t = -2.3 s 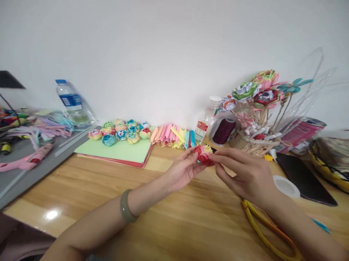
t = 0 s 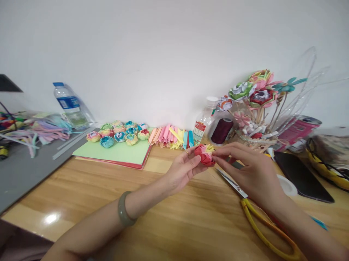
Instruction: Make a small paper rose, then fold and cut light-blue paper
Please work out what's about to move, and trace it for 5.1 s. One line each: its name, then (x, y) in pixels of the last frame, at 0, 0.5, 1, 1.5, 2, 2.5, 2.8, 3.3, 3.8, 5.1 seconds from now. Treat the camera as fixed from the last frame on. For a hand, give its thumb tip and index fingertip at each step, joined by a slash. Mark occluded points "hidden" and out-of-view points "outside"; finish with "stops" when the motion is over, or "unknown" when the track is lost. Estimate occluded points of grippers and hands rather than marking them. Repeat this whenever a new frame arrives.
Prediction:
left hand: (203, 156)/(202, 149) (209, 167)/(203, 145) (208, 168)/(203, 145) (208, 167)/(206, 147) (206, 170)/(208, 149) (207, 169)/(209, 149) (209, 171)/(210, 152) (212, 173)/(207, 151) (210, 172)/(197, 153) (208, 175)/(203, 152)
right hand: (217, 157)/(211, 156) (216, 158)/(214, 157) (215, 161)/(211, 160) (214, 164)/(209, 162) (213, 164)/(209, 167) (213, 164)/(211, 169) (210, 168)/(213, 172) (210, 166)/(213, 171) (212, 163)/(207, 162) (213, 165)/(207, 167)

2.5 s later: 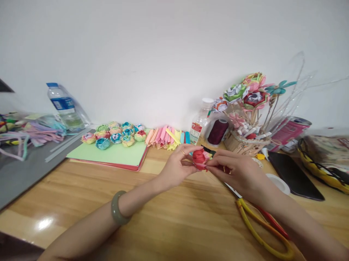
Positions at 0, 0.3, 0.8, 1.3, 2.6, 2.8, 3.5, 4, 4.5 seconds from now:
left hand: (203, 169)/(204, 150) (204, 171)/(206, 152) (208, 174)/(203, 151) (205, 173)/(193, 154) (204, 175)/(199, 153) (205, 175)/(199, 152) (204, 171)/(200, 150) (198, 162)/(199, 142) (201, 163)/(198, 145)
right hand: (209, 164)/(207, 169) (206, 168)/(208, 173) (206, 166)/(208, 171) (208, 164)/(203, 162) (208, 165)/(203, 167) (208, 165)/(204, 167) (209, 170)/(204, 170) (214, 160)/(208, 157) (208, 157)/(204, 155)

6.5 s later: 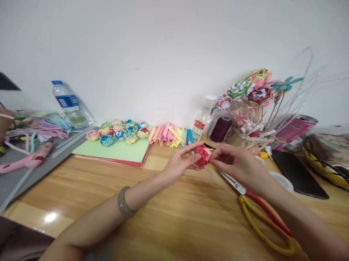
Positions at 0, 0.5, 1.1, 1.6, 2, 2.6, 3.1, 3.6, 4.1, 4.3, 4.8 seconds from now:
left hand: (203, 155)/(204, 142) (207, 163)/(204, 139) (205, 159)/(201, 141) (206, 161)/(203, 143) (207, 161)/(205, 143) (208, 165)/(207, 143) (207, 164)/(205, 140) (207, 165)/(207, 142) (206, 164)/(207, 144) (207, 165)/(208, 147) (204, 163)/(205, 146)

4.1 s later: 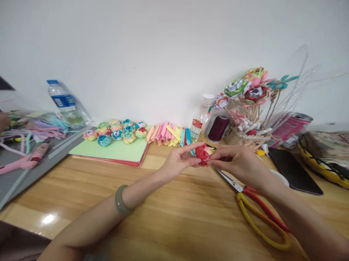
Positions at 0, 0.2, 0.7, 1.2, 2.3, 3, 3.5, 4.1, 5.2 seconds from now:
left hand: (203, 162)/(204, 143) (204, 163)/(205, 145) (201, 162)/(202, 144) (205, 164)/(205, 146) (205, 162)/(203, 149) (203, 159)/(194, 146) (201, 155)/(193, 148) (204, 161)/(198, 145) (204, 158)/(196, 142)
right hand: (207, 160)/(208, 166) (205, 162)/(209, 167) (207, 161)/(207, 167) (206, 161)/(208, 167) (208, 162)/(208, 168) (208, 156)/(204, 156) (208, 163)/(203, 161) (208, 157)/(205, 156) (211, 155)/(208, 150)

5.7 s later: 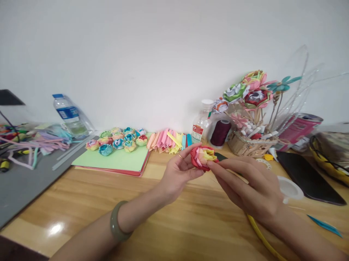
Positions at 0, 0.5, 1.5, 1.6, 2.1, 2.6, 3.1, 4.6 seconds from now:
left hand: (206, 171)/(200, 144) (207, 173)/(202, 145) (210, 172)/(201, 147) (210, 171)/(202, 147) (210, 175)/(201, 147) (205, 179)/(203, 146) (207, 176)/(206, 146) (210, 175)/(205, 148)
right hand: (218, 171)/(204, 168) (214, 164)/(209, 167) (220, 166)/(213, 163) (218, 166)/(213, 165) (216, 169)/(213, 173) (218, 169)/(211, 173) (217, 169)/(218, 176) (213, 172)/(214, 177)

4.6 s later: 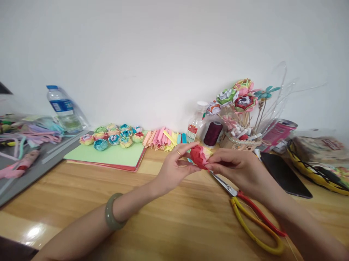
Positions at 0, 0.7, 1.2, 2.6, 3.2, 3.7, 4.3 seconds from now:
red, pink and yellow paper rose: (200, 157) (200, 157) (199, 157) (197, 158) (193, 154) (197, 153) (199, 152)
left hand: (202, 168)/(199, 144) (201, 169)/(200, 143) (200, 169)/(199, 143) (203, 170)/(195, 148) (200, 162)/(189, 148) (197, 158)/(195, 146) (203, 167)/(196, 138)
right hand: (206, 164)/(206, 169) (205, 164)/(207, 169) (205, 164)/(204, 169) (206, 162)/(204, 164) (202, 167)/(196, 163) (214, 159)/(208, 157) (209, 162)/(207, 164)

